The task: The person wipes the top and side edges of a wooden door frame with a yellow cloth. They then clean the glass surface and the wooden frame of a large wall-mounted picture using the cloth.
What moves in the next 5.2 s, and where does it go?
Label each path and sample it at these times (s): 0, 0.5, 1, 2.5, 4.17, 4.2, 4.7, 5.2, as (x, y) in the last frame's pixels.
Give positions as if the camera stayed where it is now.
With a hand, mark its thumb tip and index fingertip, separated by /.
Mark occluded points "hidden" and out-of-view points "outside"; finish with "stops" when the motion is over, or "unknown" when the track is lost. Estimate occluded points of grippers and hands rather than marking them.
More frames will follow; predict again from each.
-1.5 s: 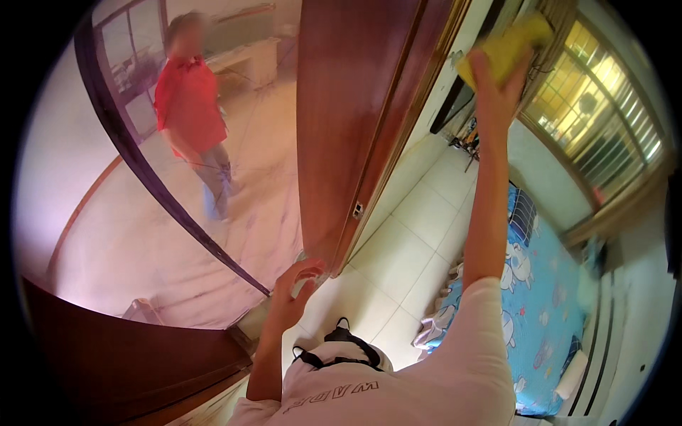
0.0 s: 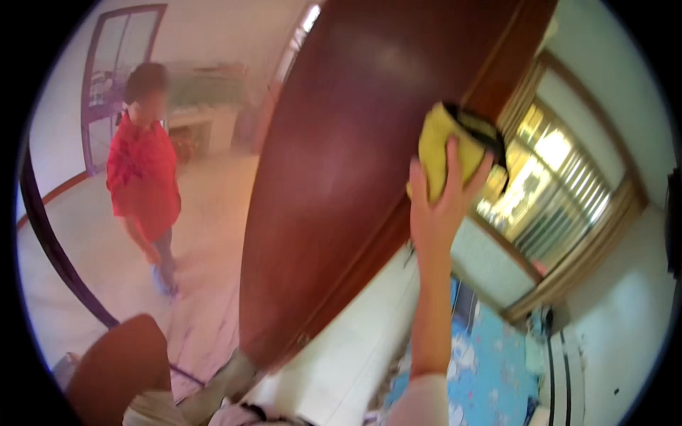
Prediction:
yellow cloth with black trim: (456, 149) (414, 163) (505, 56) (435, 64) outside outside outside outside
right hand: (414, 167)/(451, 137) (385, 189)/(382, 154) (465, 57)/(488, 22) (422, 93)/(412, 45) outside outside outside outside

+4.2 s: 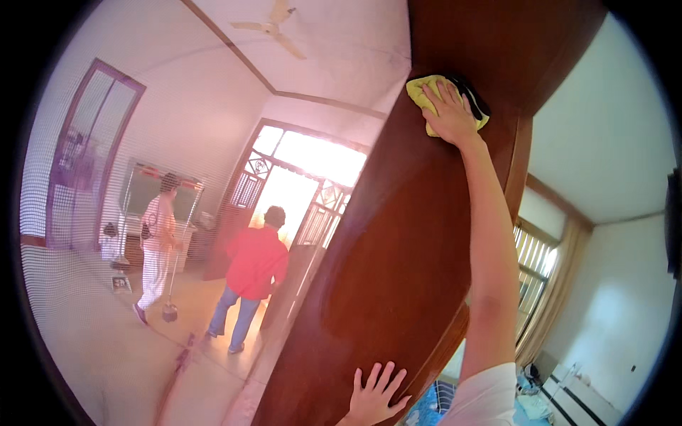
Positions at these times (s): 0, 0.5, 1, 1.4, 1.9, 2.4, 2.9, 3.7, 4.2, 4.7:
yellow cloth with black trim: (445, 103) (513, 124) (455, 102) (530, 144) (515, 141) (510, 173) (516, 170) (512, 110) (560, 28) hidden
left hand: (408, 398)/(401, 373) (410, 405)/(409, 384) (407, 407)/(406, 384) (400, 404)/(398, 382) (390, 401)/(380, 377) (376, 401)/(372, 378) outside/(375, 414) outside outside unknown
right hand: (425, 111)/(426, 86) (500, 126)/(506, 102) (429, 107)/(439, 83) (510, 146)/(528, 126) (498, 146)/(519, 123) (488, 182)/(515, 159) (501, 177)/(519, 166) (518, 102)/(510, 104) (571, 27)/(560, 29) unknown

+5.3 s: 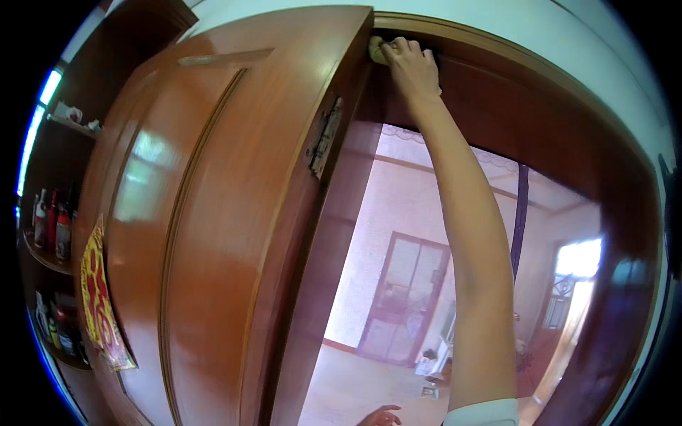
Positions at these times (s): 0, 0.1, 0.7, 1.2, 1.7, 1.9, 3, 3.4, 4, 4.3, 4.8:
yellow cloth with black trim: (392, 52) (405, 58) (561, 110) (627, 170) (644, 193) (645, 204) hidden hidden hidden (585, 419) outside
left hand: (393, 419)/(398, 407) (398, 424)/(404, 413) outside/(464, 424) outside outside outside outside outside outside outside outside
right hand: (394, 60)/(386, 49) (407, 60)/(399, 49) (564, 123)/(559, 99) (628, 174)/(629, 160) (639, 190)/(640, 184) (636, 199)/(638, 189) (645, 250)/(644, 249) unknown

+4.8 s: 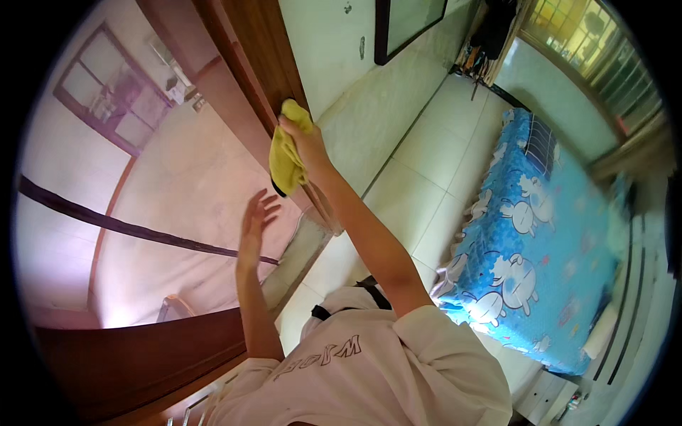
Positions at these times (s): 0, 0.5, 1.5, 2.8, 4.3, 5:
yellow cloth with black trim: (289, 147) (346, 177) (464, 96) (469, 109) (462, 123) (460, 121)
left hand: (260, 203)/(268, 190) (323, 181)/(338, 169) (442, 47)/(445, 32) outside outside outside
right hand: (284, 123)/(284, 127) (350, 181)/(351, 155) (473, 86)/(459, 89) (468, 95)/(460, 101) (456, 112)/(451, 117) (454, 111)/(449, 117)

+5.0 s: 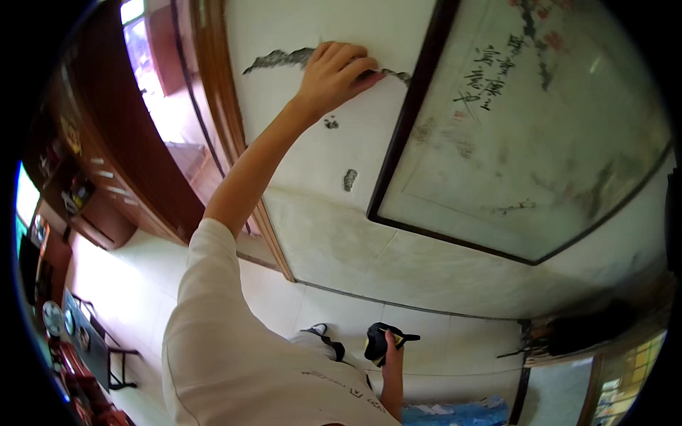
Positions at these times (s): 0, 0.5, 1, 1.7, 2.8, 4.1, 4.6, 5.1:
yellow cloth with black trim: (383, 343) (386, 344) (384, 346) (393, 307) (412, 236) (384, 240) (378, 228) (450, 246)
left hand: (379, 73)/(374, 65) (368, 66)/(370, 59) (283, 250)/(283, 253) (263, 333)/(263, 332) (279, 311)/(280, 311) (284, 325)/(283, 324) (280, 317)/(281, 315) (277, 317)/(278, 317)
right hand: (390, 331)/(386, 330) (391, 333)/(389, 334) (390, 337)/(386, 336) (392, 302)/(392, 296) (409, 239)/(419, 224) (392, 256)/(401, 226) (377, 237)/(399, 222) (441, 239)/(458, 241)

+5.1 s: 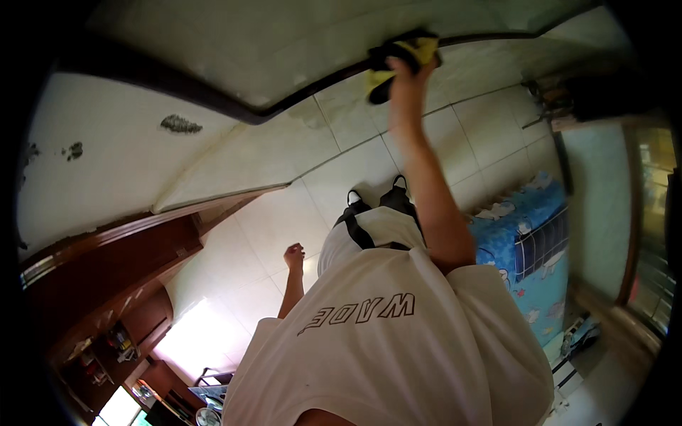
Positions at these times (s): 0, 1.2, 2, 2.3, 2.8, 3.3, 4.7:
yellow cloth with black trim: (402, 62) (474, 47) (444, 45) (505, 39) (501, 38) (519, 35) (545, 12)
left hand: (300, 245)/(300, 244) (305, 214)/(305, 212) (295, 217)/(294, 218) (292, 220)/(290, 220) (317, 259)/(316, 259) (357, 276)/(355, 276) (392, 237)/(391, 236)
right hand: (381, 63)/(410, 47) (464, 43)/(475, 40) (442, 60)/(457, 35) (497, 39)/(510, 31) (495, 35)/(502, 28) (515, 27)/(521, 26) (531, 12)/(552, 3)

